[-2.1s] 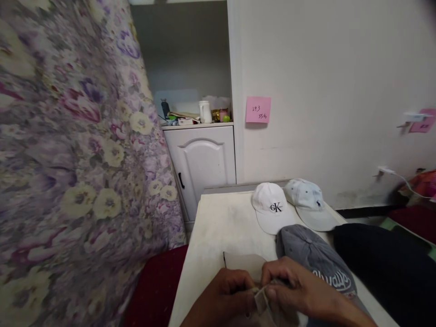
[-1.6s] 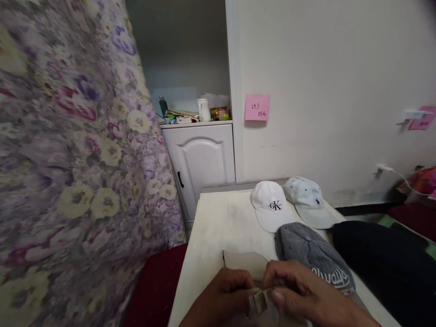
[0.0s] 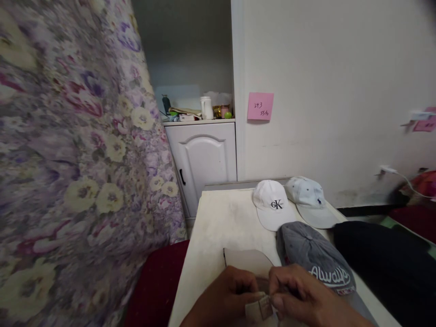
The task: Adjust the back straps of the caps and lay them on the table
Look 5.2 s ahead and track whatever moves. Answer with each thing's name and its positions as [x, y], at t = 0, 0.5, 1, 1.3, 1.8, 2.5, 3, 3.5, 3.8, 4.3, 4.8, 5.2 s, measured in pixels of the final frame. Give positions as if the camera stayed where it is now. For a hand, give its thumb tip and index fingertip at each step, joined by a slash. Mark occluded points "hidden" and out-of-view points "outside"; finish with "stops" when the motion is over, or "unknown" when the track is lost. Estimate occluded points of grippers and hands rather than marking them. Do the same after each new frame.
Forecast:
beige baseball cap: [260, 306] [262, 309] [259, 309] [259, 312] [259, 313] [264, 300] [260, 295] [258, 294] stops
left hand: [264, 303]/[251, 310] [263, 306]/[253, 312] [265, 302]/[250, 309] [266, 305]/[253, 315] [269, 295]/[258, 322] [254, 312]/[247, 306] [251, 302]/[251, 298] [256, 279]/[246, 295] [257, 277]/[247, 294] [257, 277]/[247, 294] [255, 274]/[251, 294] [257, 275]/[250, 293]
right hand: [272, 299]/[278, 312] [273, 307]/[281, 317] [266, 316]/[273, 308] outside/[270, 312] outside/[276, 315] [277, 306]/[282, 302] [274, 300]/[278, 299] [273, 302]/[273, 296] [265, 292]/[265, 284] [265, 295]/[269, 288] [264, 278]/[267, 287] [266, 281]/[261, 276]

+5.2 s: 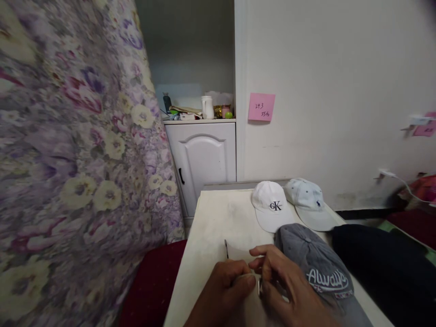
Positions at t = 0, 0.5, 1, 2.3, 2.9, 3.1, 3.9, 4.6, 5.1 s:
left hand: [255, 277]/[248, 295] [257, 276]/[245, 294] [258, 275]/[245, 294] [256, 275]/[247, 293] [257, 279]/[248, 294] [257, 277]/[247, 294] [257, 278]/[249, 296] [257, 288]/[247, 306] [258, 286]/[247, 304]
right hand: [263, 283]/[258, 278] [260, 286]/[265, 292] [261, 281]/[265, 291] [266, 291]/[267, 282] [257, 299]/[263, 281] [260, 298]/[265, 286] [259, 296]/[266, 286] [263, 308]/[259, 291] [265, 293]/[262, 303]

